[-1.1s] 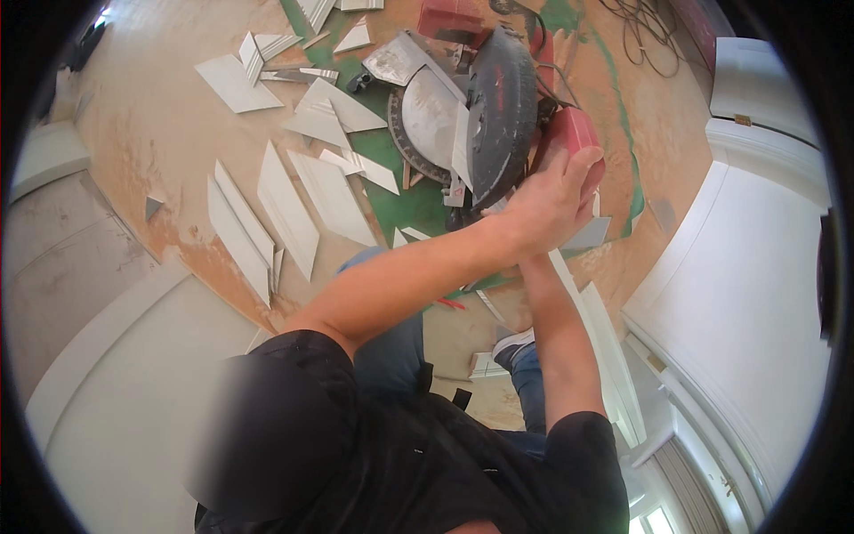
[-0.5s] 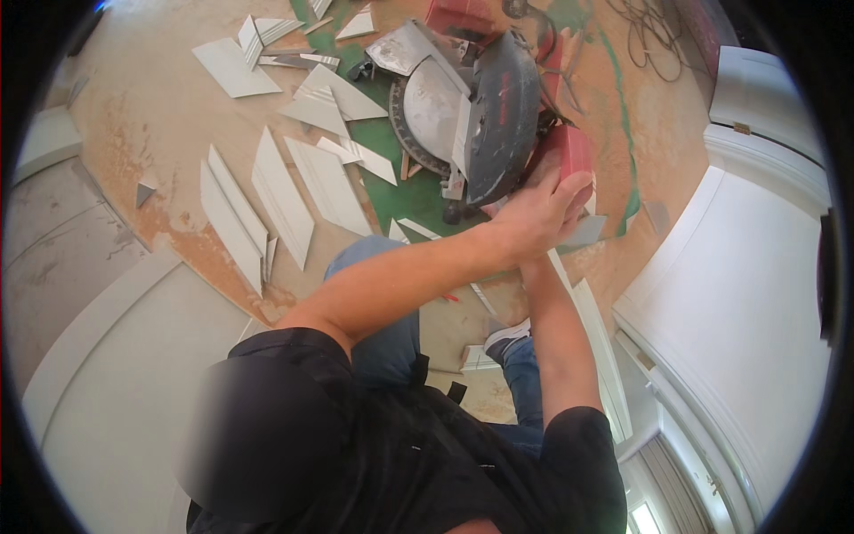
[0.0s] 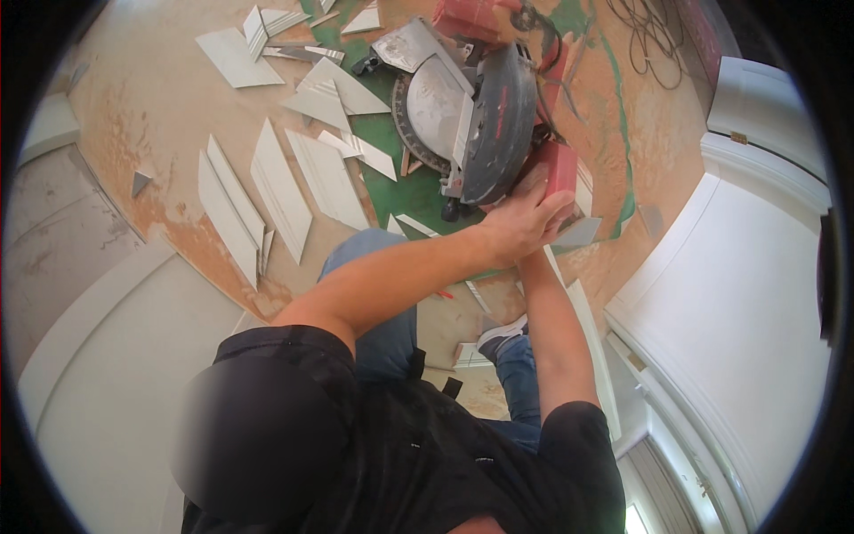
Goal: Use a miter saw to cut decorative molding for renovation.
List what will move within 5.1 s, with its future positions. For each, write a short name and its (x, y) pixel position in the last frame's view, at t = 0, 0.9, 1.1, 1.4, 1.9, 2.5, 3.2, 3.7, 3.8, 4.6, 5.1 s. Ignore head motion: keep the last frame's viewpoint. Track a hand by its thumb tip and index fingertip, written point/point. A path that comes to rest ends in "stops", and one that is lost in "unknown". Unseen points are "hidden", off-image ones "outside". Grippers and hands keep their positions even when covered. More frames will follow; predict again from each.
red and gray miter saw: (498, 125) (536, 66) (536, 34) (536, 34) (536, 34) (536, 34) (536, 34) (533, 37) (533, 38) (514, 113) (511, 116)
long white molding strip: hidden (546, 252) (549, 259) (551, 264) (530, 250) (509, 215) (517, 216) (526, 221) (524, 221) (523, 236) (524, 241)
thin white molding offcut: hidden (463, 129) (463, 129) (466, 117) (353, 148) (364, 184) stops
left hand: (553, 227)/(568, 196) (665, 39)/(662, 28) (462, 43)/(454, 43) (467, 127)/(451, 122) (391, 186)/(376, 168) (412, 73)/(403, 89) (418, 79)/(404, 87) stops

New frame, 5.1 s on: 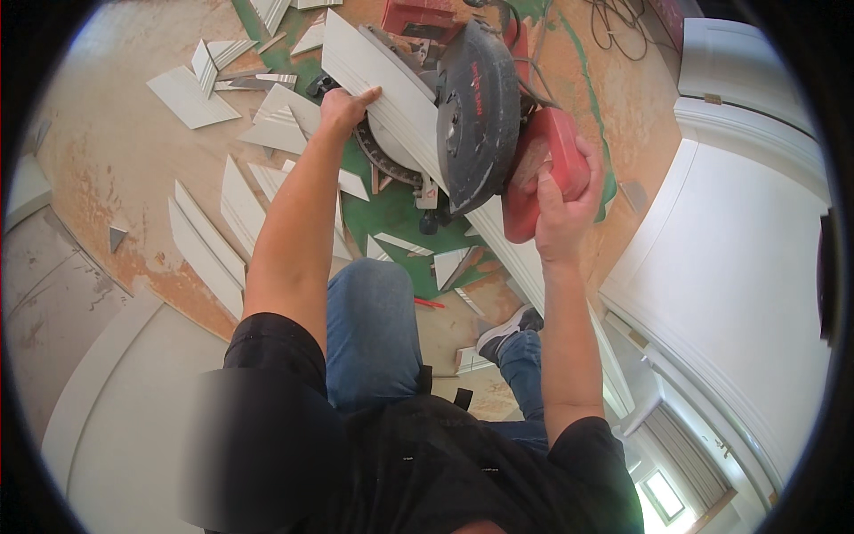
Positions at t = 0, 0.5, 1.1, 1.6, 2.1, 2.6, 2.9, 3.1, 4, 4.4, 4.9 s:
red and gray miter saw: (476, 117) (473, 123) (467, 133) (475, 105) (485, 56) (489, 39) (493, 35) (489, 59) stops
long white molding strip: (507, 247) (505, 253) (500, 260) (490, 267) (490, 267) (490, 267) (490, 267) (490, 267) (515, 251) (514, 252) (503, 266)
angle-cut white molding piece: hidden hidden hidden (360, 98) (200, 261) (206, 252) (198, 237) (193, 253) (196, 261) stops
left hand: (379, 92)/(361, 104) (379, 92)/(357, 107) (385, 93)/(354, 106) (356, 86)/(352, 92) (190, 265)/(186, 261) (203, 249)/(180, 260) (225, 245)/(187, 262) (218, 252)/(181, 264) (372, 186)/(371, 161) (286, 232)/(283, 219) (286, 223)/(265, 210)
right hand: (543, 172)/(574, 141) (531, 184)/(562, 158) (511, 203)/(544, 181) (578, 122)/(589, 98) outside outside outside (618, 97)/(619, 85) (506, 267)/(522, 226) (509, 270)/(531, 231) (454, 283)/(457, 274)

